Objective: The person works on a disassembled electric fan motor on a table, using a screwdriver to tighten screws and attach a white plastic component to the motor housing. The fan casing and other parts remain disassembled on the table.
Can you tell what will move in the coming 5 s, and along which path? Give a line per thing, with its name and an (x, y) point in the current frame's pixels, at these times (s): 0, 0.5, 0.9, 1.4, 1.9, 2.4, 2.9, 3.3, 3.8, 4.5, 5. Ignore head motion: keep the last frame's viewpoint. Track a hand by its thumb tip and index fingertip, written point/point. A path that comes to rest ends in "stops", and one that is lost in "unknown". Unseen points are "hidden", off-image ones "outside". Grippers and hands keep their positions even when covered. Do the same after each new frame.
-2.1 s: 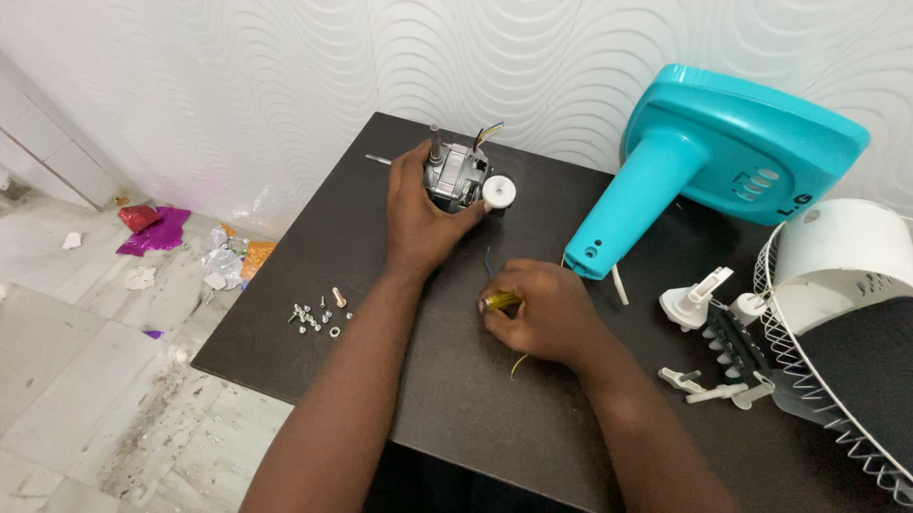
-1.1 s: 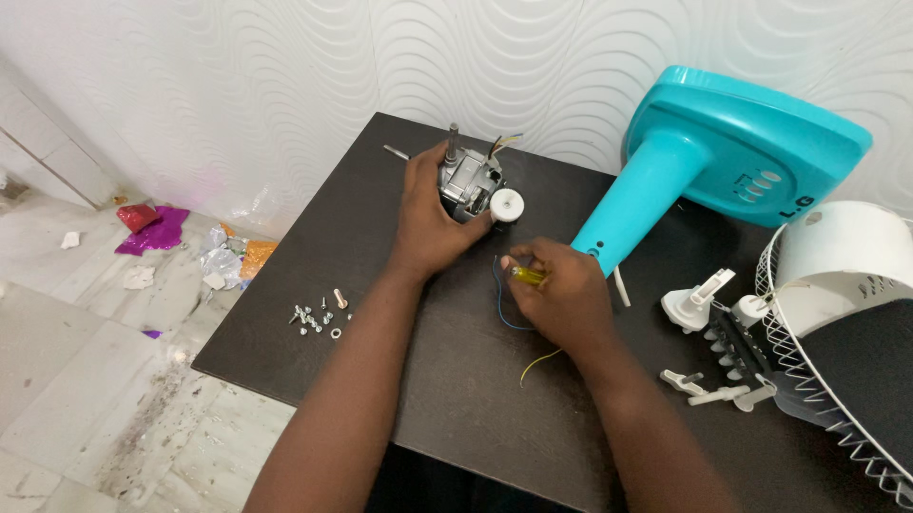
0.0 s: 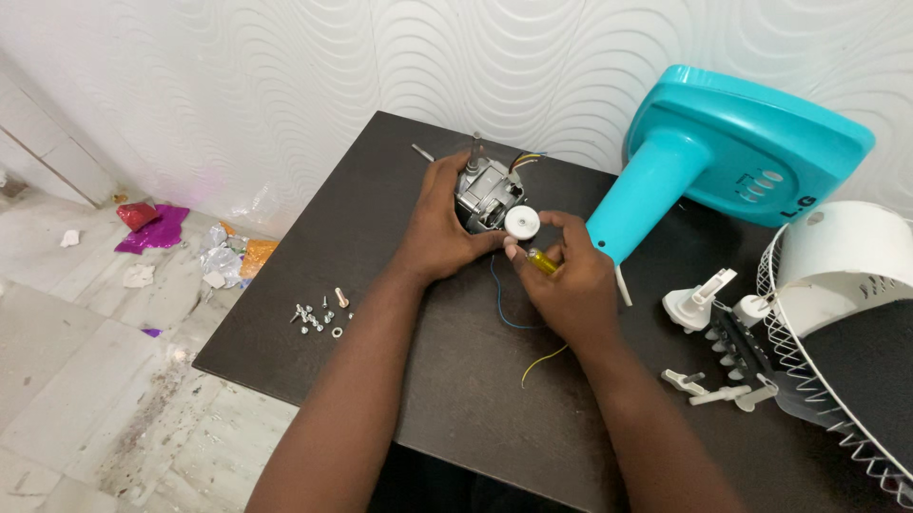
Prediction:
yellow screwdriver: (544, 262) (548, 259) (546, 260) (540, 262) (547, 258) (584, 257) (566, 239) (565, 241) (564, 243) (563, 235) (575, 235)
left hand: (511, 241)/(472, 152) (512, 241)/(472, 152) (515, 246)/(472, 153) (516, 240)/(473, 151) (507, 213)/(470, 152) (503, 209)/(477, 148) (497, 197)/(469, 141) (498, 202)/(474, 144) (504, 205)/(486, 145) (501, 207)/(492, 149) (501, 208)/(480, 140)
right hand: (513, 250)/(547, 226) (512, 243)/(553, 228) (510, 247)/(551, 229) (507, 253)/(540, 220) (514, 248)/(547, 225) (572, 230)/(560, 229) (544, 232)/(554, 225) (545, 234)/(553, 226) (543, 235)/(552, 229) (538, 229)/(548, 221) (554, 224)/(558, 215)

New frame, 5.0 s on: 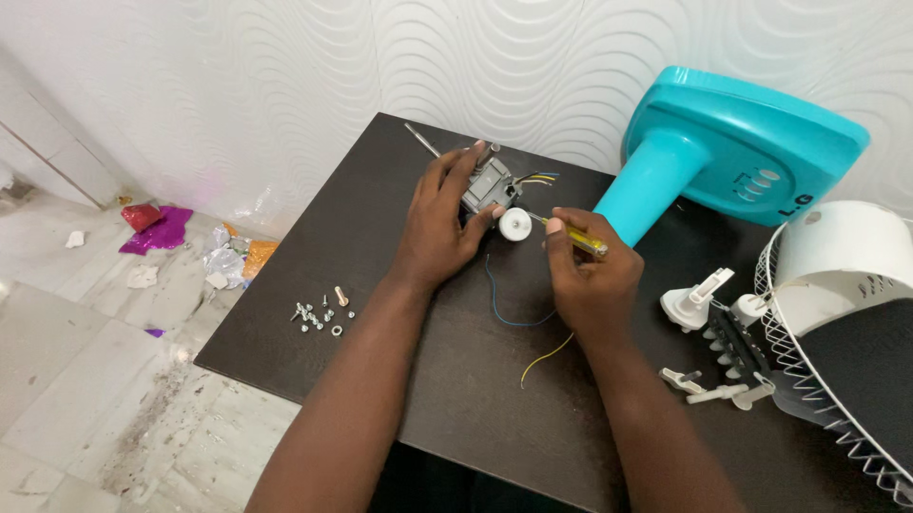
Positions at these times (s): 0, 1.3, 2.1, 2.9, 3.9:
metal fan motor: (484, 185) (477, 196) (475, 200) (486, 202) (478, 206)
yellow screwdriver: (575, 235) (539, 244) (549, 244) stops
left hand: (502, 209)/(480, 141) (511, 206)/(472, 161) (510, 208)/(468, 166) (475, 181)/(459, 185) (490, 190)/(456, 170)
right hand: (554, 224)/(558, 215) (500, 267)/(520, 220) (524, 239)/(530, 218) (512, 248)/(537, 213) (526, 248)/(542, 214)

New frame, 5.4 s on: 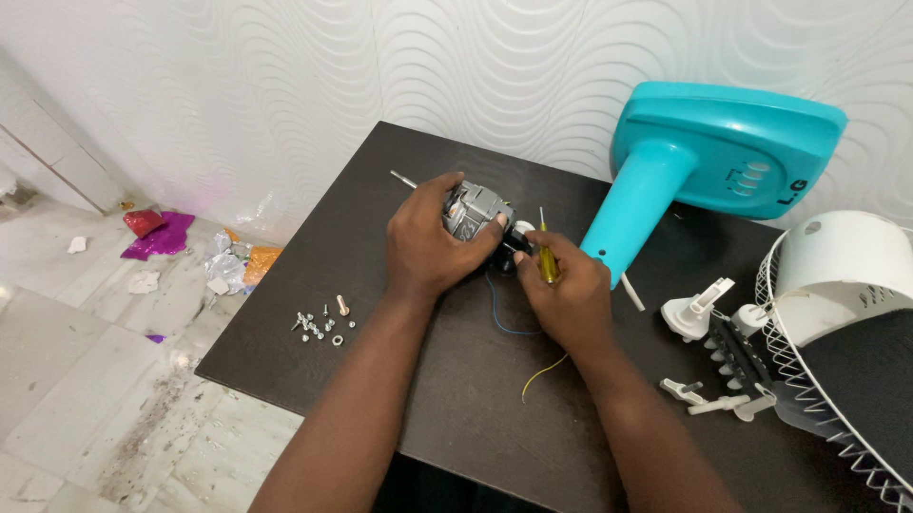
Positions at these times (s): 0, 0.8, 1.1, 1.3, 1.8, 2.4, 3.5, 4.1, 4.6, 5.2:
metal fan motor: (478, 214) (481, 214) (480, 212) (479, 211) (477, 211) (480, 209) (461, 201) (464, 205) (472, 209) (466, 215)
yellow screwdriver: (546, 256) (543, 260) (545, 259) (554, 253) (574, 240) (544, 245) (526, 277) (535, 288) (566, 310) (566, 310)
turquoise fan base: (689, 162) (670, 173) stops
left hand: (499, 218)/(459, 176) (505, 219)/(470, 179) (498, 216)/(466, 178) (497, 215)/(465, 176) (496, 212)/(462, 176) (503, 213)/(466, 184) (479, 199)/(432, 199) (478, 188)/(432, 171) (483, 200)/(460, 183) (552, 253)/(542, 239)
right hand: (519, 256)/(530, 237) (517, 259)/(532, 245) (514, 258)/(529, 242) (518, 253)/(537, 234) (536, 241)/(564, 214) (506, 268)/(534, 217) (503, 287)/(520, 262) (524, 268)/(534, 259) (573, 264)/(579, 265) (627, 308)/(634, 301)

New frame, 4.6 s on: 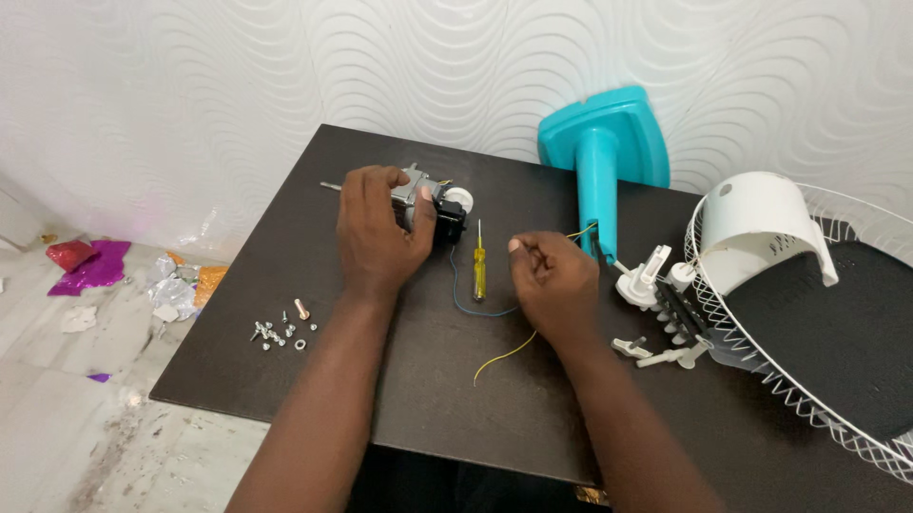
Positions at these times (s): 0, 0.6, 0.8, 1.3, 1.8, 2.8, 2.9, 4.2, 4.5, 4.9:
left hand: (424, 191)/(400, 176) (491, 235)/(481, 222) (511, 250)/(501, 237) (509, 244)/(502, 233) (518, 259)/(514, 247) (509, 248)/(504, 240) (510, 246)/(502, 238) (505, 245)/(500, 235) stops
right hand: (514, 245)/(520, 245) (564, 279)/(571, 272) (568, 282)/(573, 280) (569, 285)/(579, 288) (551, 315)/(559, 309) (594, 307)/(609, 283) (595, 304)/(602, 280) (730, 327)/(737, 305) (736, 344)/(742, 329) (710, 363)/(729, 357)

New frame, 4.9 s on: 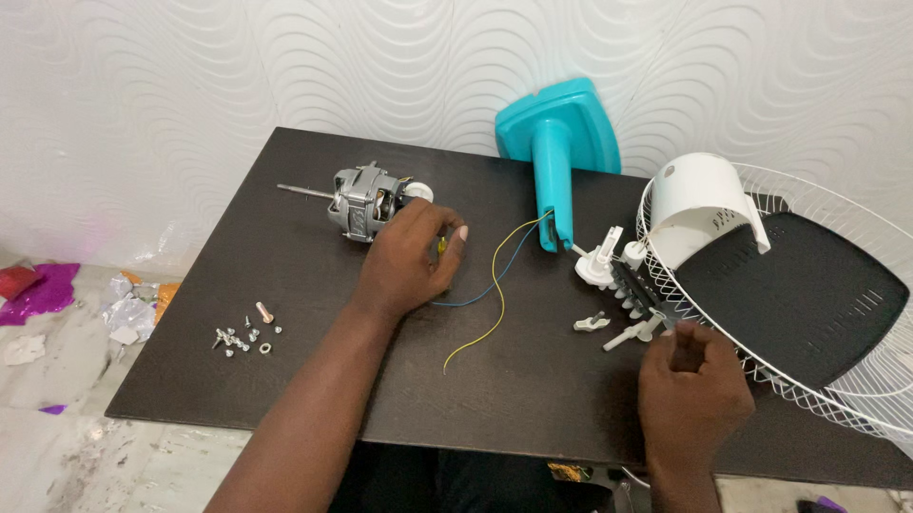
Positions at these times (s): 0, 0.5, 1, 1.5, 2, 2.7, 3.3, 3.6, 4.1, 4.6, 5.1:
white plastic gear pin: (623, 338) (623, 338) (623, 338) (605, 334) (605, 340) (566, 305) (438, 230) (438, 217) (432, 225) (433, 222) (442, 216)
left hand: (466, 231)/(458, 224) (454, 222)/(444, 217) (436, 206)/(426, 205) (351, 183)/(339, 176) (370, 189)/(313, 177) (403, 187)/(343, 179) (414, 195)/(355, 174) (427, 202)/(368, 178) (425, 200)/(376, 176) (422, 195)/(372, 178) (404, 181)/(365, 180)
right hand: (666, 337)/(683, 330) (645, 332)/(678, 320) (634, 340)/(676, 333) (591, 348)/(623, 347) (607, 371)/(624, 358) (581, 336)/(596, 310) (463, 253)/(461, 240) (449, 239)/(452, 228) (443, 251)/(444, 224) (442, 242)/(442, 220) (457, 229)/(450, 222)

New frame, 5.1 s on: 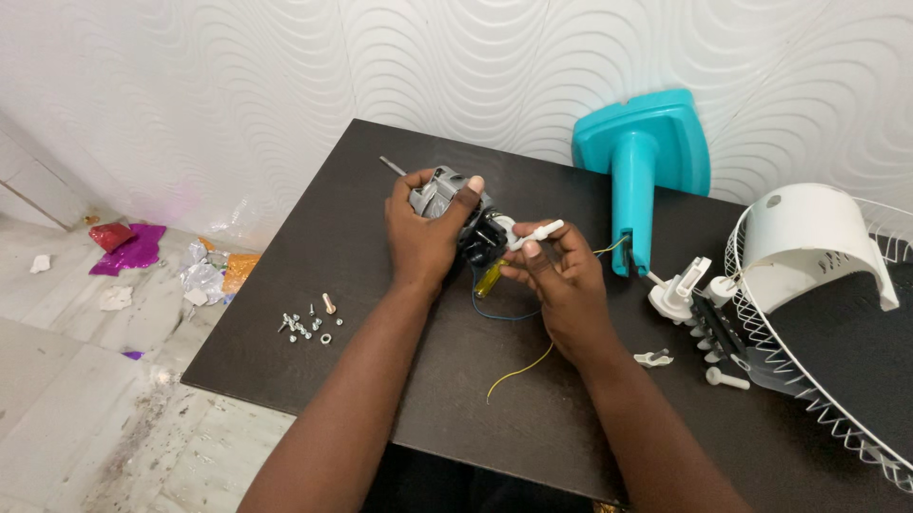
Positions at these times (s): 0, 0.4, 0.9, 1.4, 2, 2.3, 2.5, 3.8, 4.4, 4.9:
metal fan motor: (455, 202) (450, 202) (448, 200) (449, 200) (458, 199) (458, 196) (463, 198) (484, 192) (489, 204) (483, 193)
white plastic gear pin: (536, 235) (532, 234) (522, 237) (511, 251) (504, 245) (498, 246) (500, 248) (510, 251) (505, 257) (515, 242)
left hand: (478, 185)/(435, 179) (474, 184)/(432, 178) (471, 181)/(429, 182) (474, 181)/(423, 182) (483, 187)/(424, 185) (485, 189)/(427, 181) (488, 190)/(429, 180) (478, 190)/(458, 173) (458, 195)/(465, 178) (466, 188)/(459, 176)
right hand: (529, 241)/(520, 231) (527, 246)/(521, 235) (526, 250)/(542, 229) (505, 267)/(509, 244) (501, 270)/(499, 245) (487, 276)/(491, 249) (487, 273)/(491, 250) (489, 272)/(566, 204) (481, 277)/(544, 211) (497, 262)/(559, 225)

